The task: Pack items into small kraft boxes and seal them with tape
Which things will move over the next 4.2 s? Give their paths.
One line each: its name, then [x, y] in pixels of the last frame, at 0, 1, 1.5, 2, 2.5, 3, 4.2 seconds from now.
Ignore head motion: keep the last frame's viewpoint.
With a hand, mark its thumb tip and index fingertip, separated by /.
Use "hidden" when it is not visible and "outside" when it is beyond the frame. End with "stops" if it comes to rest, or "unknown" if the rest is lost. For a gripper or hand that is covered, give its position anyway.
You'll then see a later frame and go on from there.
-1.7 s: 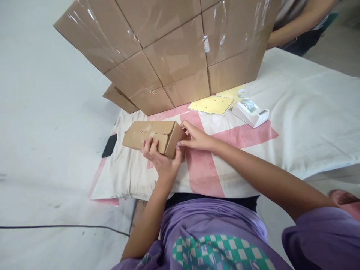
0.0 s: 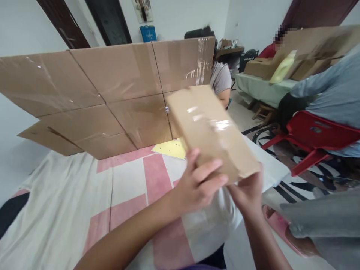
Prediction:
closed taped kraft box: [211, 135] [211, 109] [168, 111] hidden hidden hidden hidden
open kraft box with tabbed flaps: [49, 140] [49, 140] [49, 140] [50, 136] [50, 133] [53, 132] [47, 135]
small green and white packet: hidden hidden hidden hidden [42, 145] [51, 140] hidden
left hand: [213, 183]/[230, 182] [209, 127]/[209, 120] [46, 175]/[48, 177] unknown
right hand: [222, 174]/[239, 157] [221, 124]/[228, 121] [126, 148]/[131, 152] [60, 148]/[65, 140] [64, 142]/[74, 129] [60, 147]/[65, 135] [59, 151]/[71, 134]

